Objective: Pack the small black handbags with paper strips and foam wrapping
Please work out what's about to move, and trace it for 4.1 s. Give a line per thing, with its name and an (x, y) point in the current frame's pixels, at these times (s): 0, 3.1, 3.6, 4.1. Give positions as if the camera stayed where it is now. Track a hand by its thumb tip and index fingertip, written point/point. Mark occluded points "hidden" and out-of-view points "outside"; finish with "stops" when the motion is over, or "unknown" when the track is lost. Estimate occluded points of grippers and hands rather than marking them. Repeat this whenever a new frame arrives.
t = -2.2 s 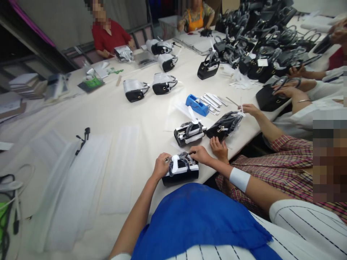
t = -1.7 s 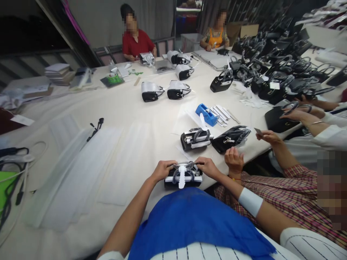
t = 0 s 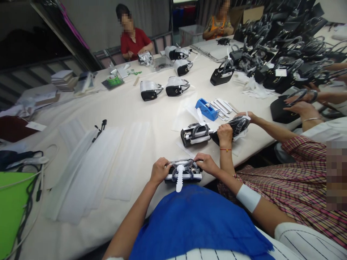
small black handbag with white paper strips: (183, 173) hidden hidden (181, 182)
right hand: (185, 163)/(182, 164) (198, 148)/(194, 146) (202, 169)/(201, 159) (196, 164)/(191, 161)

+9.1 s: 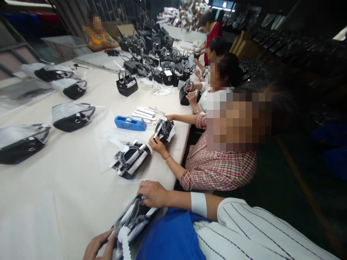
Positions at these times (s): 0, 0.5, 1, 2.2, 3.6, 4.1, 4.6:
small black handbag with white paper strips: (134, 222) (134, 212) (129, 222) (127, 210) (64, 229) (55, 233) (51, 256)
white foam wrapping sheet: (37, 231) (37, 231) (37, 231) outside outside (104, 247) (102, 244)
right hand: (128, 202)/(126, 196) (127, 201)/(126, 198) (128, 205)/(128, 200) (131, 200)/(118, 196) (37, 222)/(41, 214) (19, 235)/(24, 225) outside

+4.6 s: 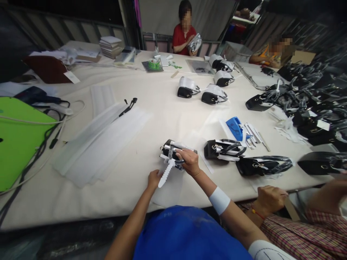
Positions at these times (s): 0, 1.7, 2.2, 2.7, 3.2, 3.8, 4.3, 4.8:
small black handbag with white paper strips: (177, 155) (177, 158) (179, 148) (180, 161) (180, 164) (179, 166) (181, 168) (184, 171)
white foam wrapping sheet: (175, 178) (177, 181) (175, 180) (178, 192) (179, 193) (177, 196) (177, 197) (186, 199)
left hand: (152, 173)/(151, 175) (152, 199)/(151, 192) (153, 198)/(153, 191) (155, 195)/(154, 187) (157, 190)/(156, 183) (159, 185)/(157, 181) (158, 187)/(161, 187) (164, 186)/(165, 185)
right hand: (165, 154)/(163, 150) (169, 155)/(167, 158) (172, 141)/(167, 143) (167, 179)/(162, 180) (168, 187)/(165, 189) (170, 192)/(166, 195) (168, 205)/(168, 198) (179, 207)/(174, 199)

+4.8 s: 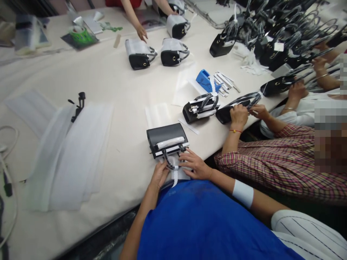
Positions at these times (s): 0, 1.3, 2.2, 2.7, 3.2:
small black handbag with white paper strips: (168, 139) (169, 145) (167, 144) (164, 146) (167, 146)
white foam wrapping sheet: (173, 162) (185, 167) (172, 161) (171, 164) (176, 164)
left hand: (155, 161)/(156, 159) (172, 168)/(173, 166) (167, 162)/(170, 158) (161, 163)/(166, 161) (162, 154)/(160, 154)
right hand: (173, 171)/(167, 167) (180, 163)/(176, 162) (158, 155)/(157, 161) (163, 157)/(164, 164) (171, 162)/(169, 159)

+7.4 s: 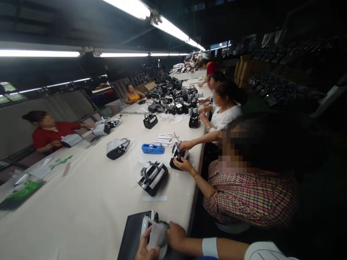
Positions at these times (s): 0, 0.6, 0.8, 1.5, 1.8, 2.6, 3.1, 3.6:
small black handbag with white paper strips: (138, 235) (132, 239) (129, 238) (138, 239) (137, 237) (132, 246) stops
white foam wrapping sheet: (157, 238) (155, 234) (158, 228) (155, 238) (163, 227) (164, 242) (163, 242) (156, 227)
left hand: (147, 245)/(140, 227) (153, 257)/(149, 232) (124, 250)/(127, 239) (112, 239)/(106, 238) (115, 228)/(107, 222) (117, 217)/(116, 226) (114, 220)/(113, 228) (102, 231)/(106, 229)
right hand: (156, 230)/(155, 229) (144, 229)/(141, 237) (147, 232)/(146, 232) (156, 208)/(152, 216) (143, 221)/(144, 225) (149, 233)/(146, 233) (147, 230)/(147, 228) (138, 221)/(142, 222)

